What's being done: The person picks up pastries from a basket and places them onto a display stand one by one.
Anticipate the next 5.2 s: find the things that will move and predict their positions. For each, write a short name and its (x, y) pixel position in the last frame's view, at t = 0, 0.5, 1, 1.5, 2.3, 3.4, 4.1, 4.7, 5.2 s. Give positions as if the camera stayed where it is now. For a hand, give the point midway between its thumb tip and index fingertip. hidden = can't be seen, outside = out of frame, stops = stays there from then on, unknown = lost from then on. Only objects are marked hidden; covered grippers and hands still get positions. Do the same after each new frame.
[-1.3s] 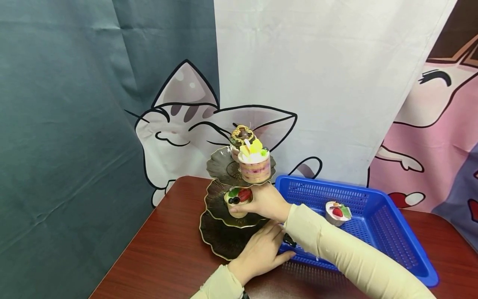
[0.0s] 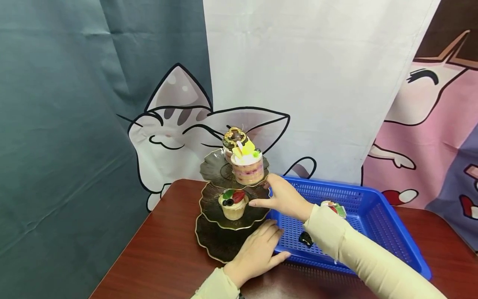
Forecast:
right hand: (252, 195) (265, 189) (279, 190) (292, 193) (313, 199) (327, 207) (334, 210) (334, 214) (335, 215)

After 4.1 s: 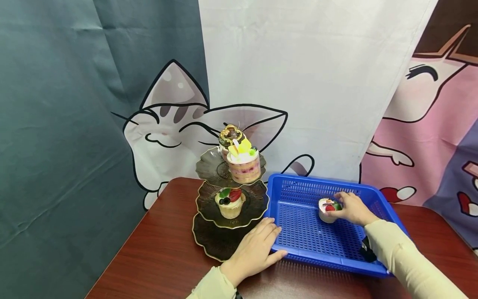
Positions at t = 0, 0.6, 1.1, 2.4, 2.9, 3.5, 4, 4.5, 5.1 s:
pink-frosted cupcake with strawberry and leaf: (329, 210) (328, 210) (329, 210) (328, 206) (326, 203) (322, 200) (317, 198) (313, 197) (303, 197)
right hand: (332, 208) (332, 212) (332, 213) (330, 206) (327, 204) (324, 200) (320, 197) (315, 196) (306, 195)

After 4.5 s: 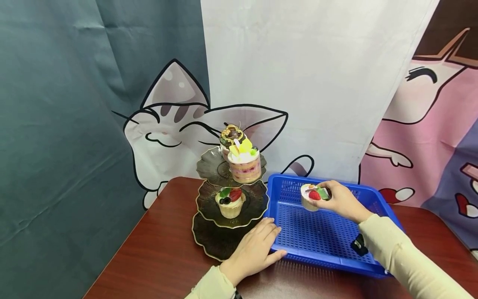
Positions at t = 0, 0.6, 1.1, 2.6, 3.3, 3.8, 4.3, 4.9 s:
pink-frosted cupcake with strawberry and leaf: (313, 197) (303, 197) (298, 196) (261, 189) (254, 190) stops
right hand: (315, 196) (306, 196) (300, 194) (264, 186) (255, 187) (251, 186) stops

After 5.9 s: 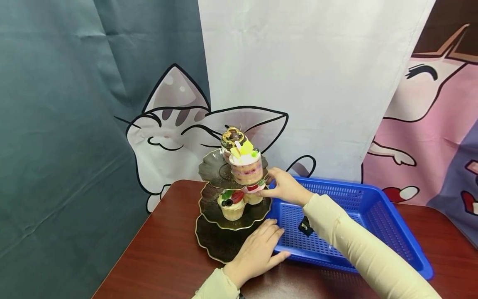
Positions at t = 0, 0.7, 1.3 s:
right hand: (258, 188) (267, 183) (275, 183)

